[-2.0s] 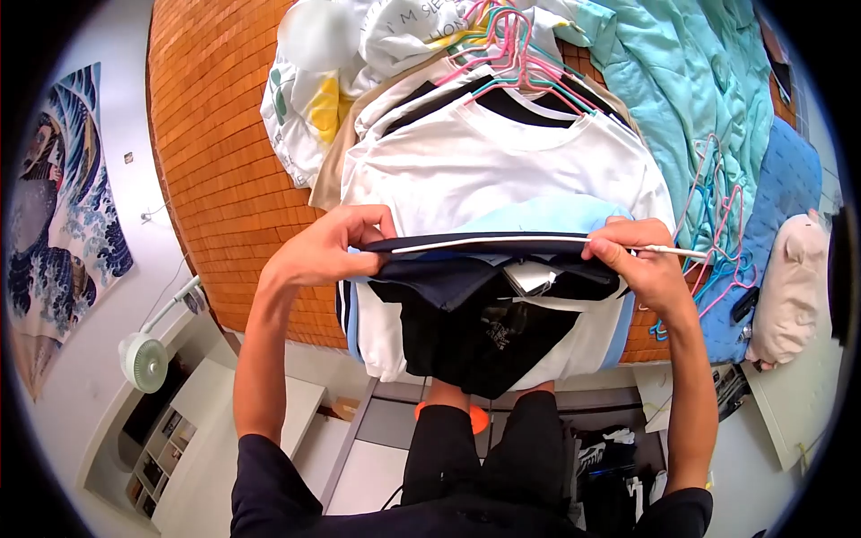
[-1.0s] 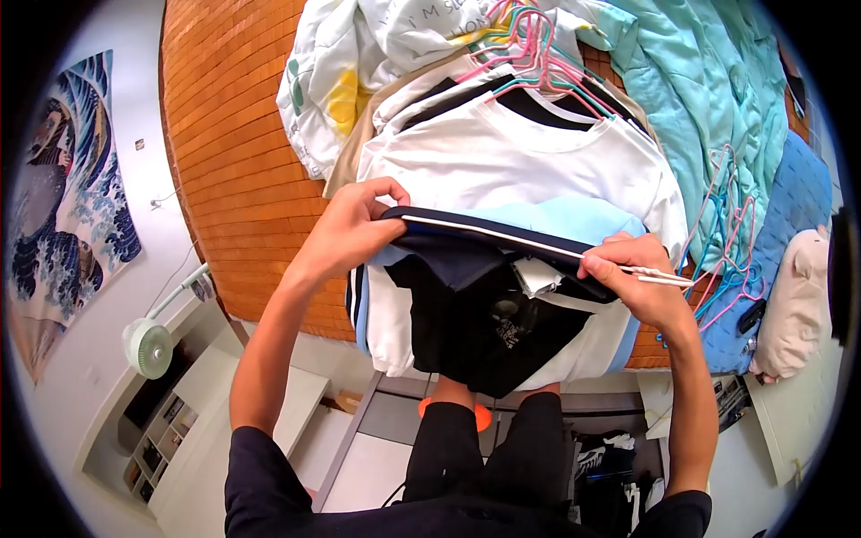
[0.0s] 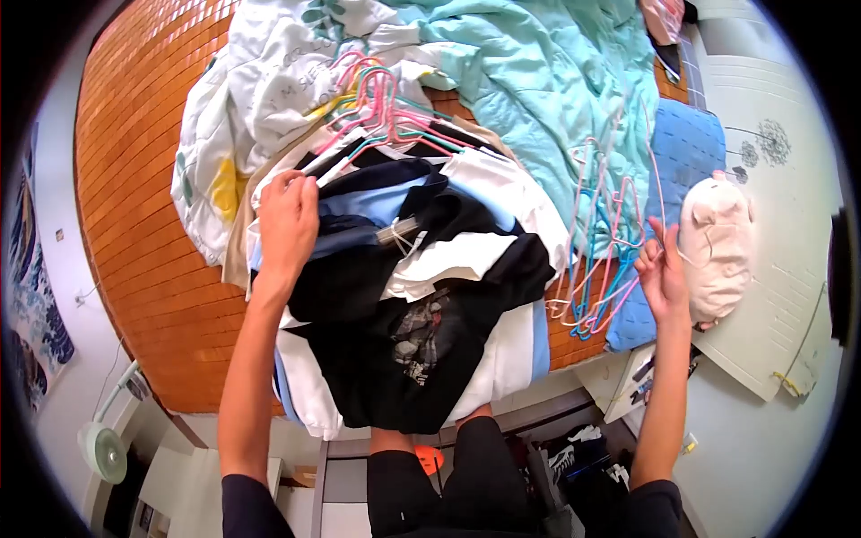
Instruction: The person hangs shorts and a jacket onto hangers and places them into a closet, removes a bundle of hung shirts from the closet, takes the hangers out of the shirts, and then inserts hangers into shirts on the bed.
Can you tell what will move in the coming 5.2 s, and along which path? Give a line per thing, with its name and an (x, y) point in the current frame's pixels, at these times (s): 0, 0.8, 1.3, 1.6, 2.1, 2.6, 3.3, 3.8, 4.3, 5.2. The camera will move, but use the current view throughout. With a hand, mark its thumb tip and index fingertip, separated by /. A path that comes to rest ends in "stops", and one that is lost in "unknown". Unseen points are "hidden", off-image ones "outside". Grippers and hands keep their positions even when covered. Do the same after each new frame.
pink hanger: (391, 137) (398, 151) (475, 189) (363, 245) (618, 258) hidden hidden hidden hidden hidden
teal hanger: hidden (393, 140) (393, 140) (393, 140) (393, 140) (406, 165) (470, 87) (619, 261) hidden hidden
pale pink wire hanger: hidden hidden hidden hidden hidden hidden hidden hidden (406, 172) (584, 152)
navy polo shirt: (370, 182) (391, 218) stops
light blue shirt: (370, 204) (377, 224) stops
white T-shirt: (491, 182) (339, 181) (374, 229) (357, 260) (472, 175) hidden hidden hidden hidden hidden
white T-shirt: hidden hidden (350, 206) (350, 206) (350, 180) (360, 204) (404, 215) (461, 172) hidden hidden
plain black T-shirt: hidden hidden hidden hidden hidden (349, 181) (349, 181) (376, 169) (362, 201) (389, 252)
left hand: (317, 185)/(311, 181) (335, 196)/(328, 186) (290, 259)/(286, 258) (343, 285)/(336, 288) (347, 180)/(333, 158) (338, 205)/(330, 201) (333, 258)/(334, 255) (345, 162)/(338, 145) (335, 207)/(334, 201) (288, 286)/(283, 289)
right hand: (674, 223)/(646, 222) (388, 159)/(407, 148) (497, 187)/(495, 195) (408, 177)/(415, 179) (653, 240)/(649, 242) (388, 154)/(407, 142) (581, 89)/(529, 80) (675, 269)/(655, 269) (388, 188)/(403, 176) (612, 168)/(594, 185)

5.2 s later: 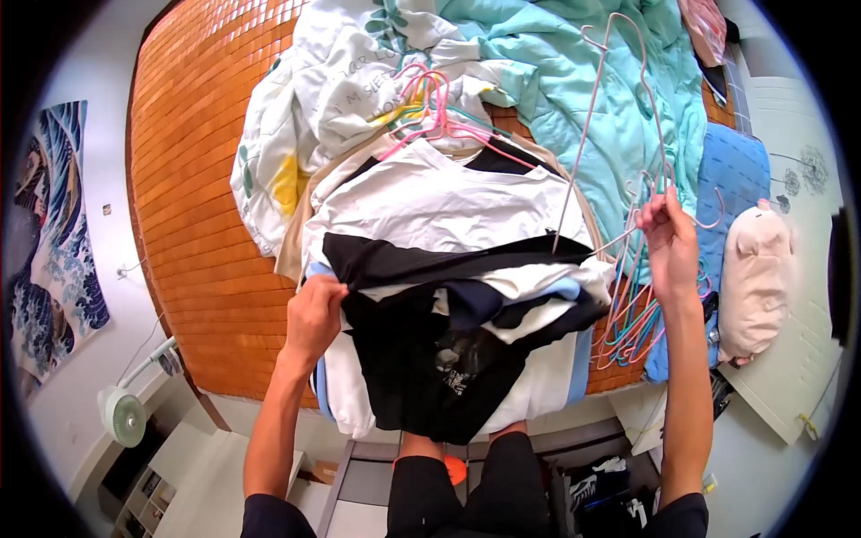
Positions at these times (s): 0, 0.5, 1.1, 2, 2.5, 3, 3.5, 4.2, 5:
pale pink wire hanger: (635, 175) (535, 139) (583, 157) (601, 180) (709, 173) hidden hidden hidden hidden
pink hanger: (443, 129) (443, 129) (443, 129) (443, 129) (443, 129) (443, 129) (486, 180) (664, 102) hidden
pink hanger: hidden hidden hidden hidden hidden hidden (442, 128) (442, 128) (448, 178)
plain black T-shirt: (444, 260) (461, 207) (444, 219) (447, 206) (437, 190) (437, 190) hidden hidden hidden
white T-shirt: (437, 202) (437, 202) (437, 202) (437, 202) (437, 202) (457, 172) (417, 207) (463, 204) hidden
plain black T-shirt: hidden hidden hidden hidden hidden (497, 156) (497, 156) (497, 156) (409, 213)
left hand: (341, 283)/(336, 284) (447, 204)/(440, 196) (518, 273)/(519, 257) (502, 226)/(498, 235) (475, 198)/(467, 191) (400, 163)/(393, 153) (356, 211)/(353, 210) (387, 202)/(378, 212) (363, 215)/(359, 204)
right hand: (660, 192)/(643, 208) (585, 119)/(544, 149) (636, 159)/(610, 171) (653, 182)/(631, 210) (742, 175)/(726, 187) (626, 252)/(624, 246) (492, 172)/(499, 186) (691, 95)/(652, 95) (449, 184)/(465, 178)

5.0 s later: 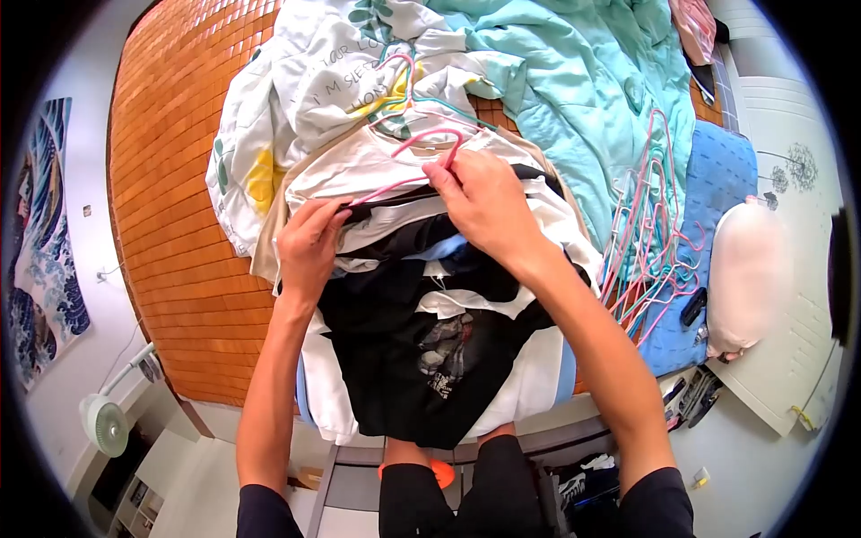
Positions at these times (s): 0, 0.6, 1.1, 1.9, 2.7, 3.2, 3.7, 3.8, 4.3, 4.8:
pink hanger: (430, 172) (531, 64) (651, 244) hidden hidden hidden hidden hidden hidden hidden
light pink hanger: (408, 105) (408, 105) (408, 105) (590, 77) hidden hidden hidden hidden hidden hidden
teal green hanger: (420, 100) (420, 100) (420, 100) (420, 100) (420, 100) (483, 169) (514, 162) (580, 136) (518, 111) hidden
navy polo shirt: (438, 224) (438, 224) (438, 224) (438, 224) (438, 224) (438, 224) (438, 224) (438, 224) (438, 224) (418, 205)
light blue shirt: (441, 249) (441, 249) (441, 249) (441, 249) (441, 249) (441, 249) (441, 249) (441, 249) (441, 249) (411, 225)
plain black T-shirt: (390, 208) (432, 192) (448, 170) stops
cream white T-shirt: (357, 168) (357, 168) (389, 156) (393, 203) (337, 217) (337, 217) (337, 217) (337, 217) hidden hidden
beige T-shirt: (269, 235) (269, 235) (269, 235) (269, 235) (399, 151) (371, 195) (395, 191) (409, 195) (413, 154) (413, 154)
left hand: (341, 210)/(337, 199) (356, 224)/(347, 234) (363, 148)/(355, 134) (346, 230)/(339, 233) (361, 136)/(352, 127) (297, 185)/(296, 181) (298, 214)/(294, 214) (289, 225)/(286, 231) (303, 191)/(300, 194) (396, 306)/(396, 279)
right hand: (433, 175)/(450, 169) (580, 17)/(549, 43) (665, 252)/(666, 256) (624, 48)/(574, 52) (563, 223)/(578, 235) (494, 148)/(490, 160) (535, 136)/(525, 152) (590, 109)/(565, 131) outside (687, 285)/(695, 279)

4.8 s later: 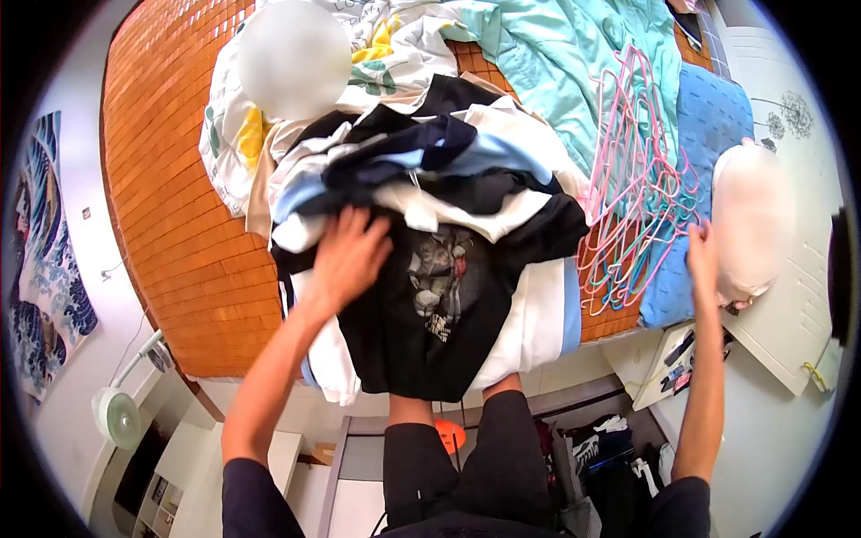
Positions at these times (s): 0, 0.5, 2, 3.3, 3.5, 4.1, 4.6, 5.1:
black Onward T-shirt: (436, 280) (436, 263) (428, 248) (434, 334) (445, 368) (457, 338) (454, 366) (456, 315)
navy polo shirt: (404, 145) (440, 125) hidden hidden hidden hidden hidden hidden
left hand: (387, 245)/(385, 217) (404, 314)/(413, 282) (347, 320)/(344, 344) (344, 376)/(352, 367) (351, 392)/(359, 383) (399, 418)/(390, 403) (417, 403)/(411, 389) (422, 324)/(410, 303)
right hand: (688, 221)/(696, 217) (460, 314)/(458, 275) (429, 419)/(436, 410) (487, 373)/(480, 364) (541, 405)/(539, 401) (525, 398)/(529, 390) (472, 392)/(474, 375) (452, 326)/(457, 307)

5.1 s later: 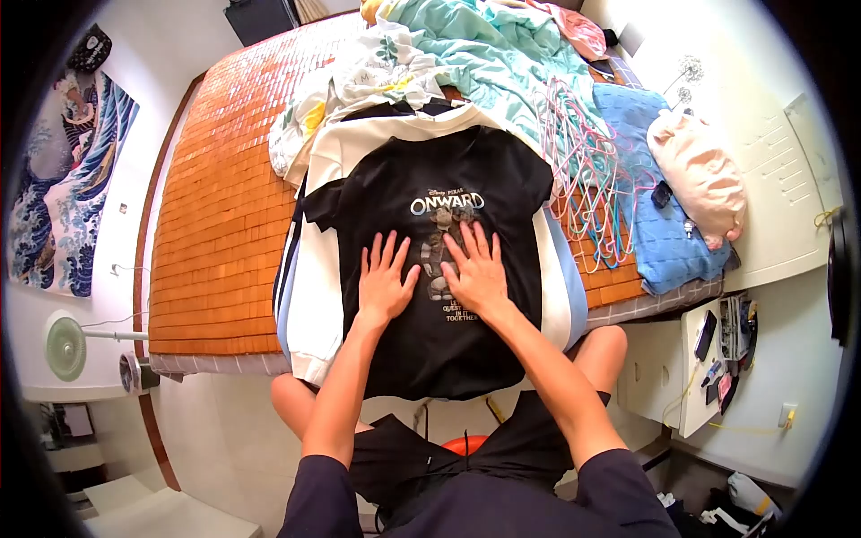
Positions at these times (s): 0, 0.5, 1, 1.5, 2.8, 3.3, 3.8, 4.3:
teal green hanger: hidden hidden hidden hidden (610, 217) (619, 212) (538, 226) (440, 245)
left hand: (415, 267)/(406, 237) (396, 218)/(389, 196) (400, 236)/(390, 213) (501, 209)/(494, 212) (609, 212)/(591, 207) (588, 180)/(580, 181) (434, 172)/(440, 173) (340, 275)/(345, 269)
right hand: (446, 264)/(449, 235) (458, 219)/(463, 190) (460, 237)/(467, 207) (526, 213)/(527, 218) (620, 227)/(635, 217) (630, 273)/(627, 263) (594, 280)/(591, 275) (506, 249)/(509, 252)

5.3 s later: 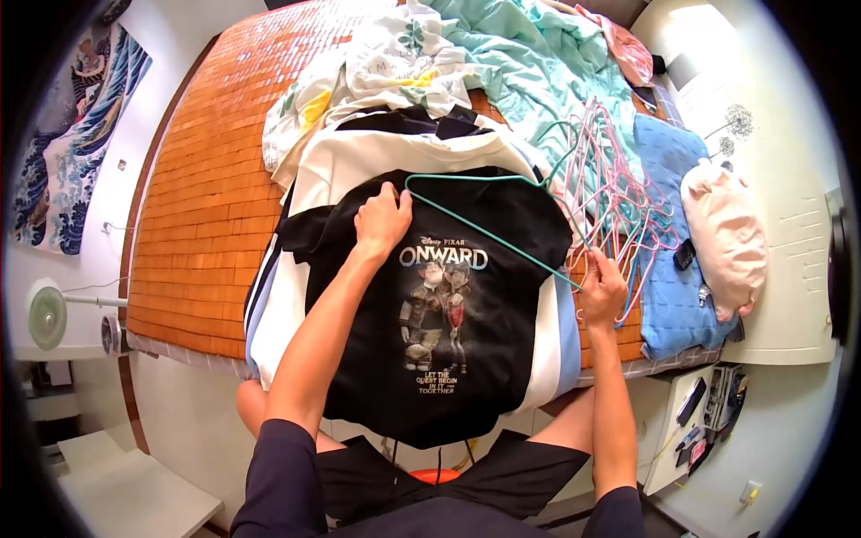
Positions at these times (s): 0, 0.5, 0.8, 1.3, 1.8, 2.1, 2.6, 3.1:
black Onward T-shirt: (433, 309) (436, 311) (437, 310) (433, 316) (425, 338) (421, 340) (425, 351) (431, 396)
teal green hanger: (525, 204) (468, 227) (457, 231) (443, 241) (441, 338) (407, 352) (354, 345) (402, 426)
left hand: (407, 190)/(393, 189) (375, 196)/(362, 179) (369, 208)/(367, 208) (395, 233)/(392, 226) (422, 340)/(392, 332) (378, 350)/(358, 348) (319, 348)/(307, 349) (352, 410)/(319, 416)
right hand: (594, 252)/(595, 245) (555, 250)/(562, 244) (542, 253)/(548, 250) (518, 261)/(523, 261) (465, 303)/(446, 281) (481, 287)/(482, 268) (537, 306)/(525, 277) (555, 449)/(579, 352)

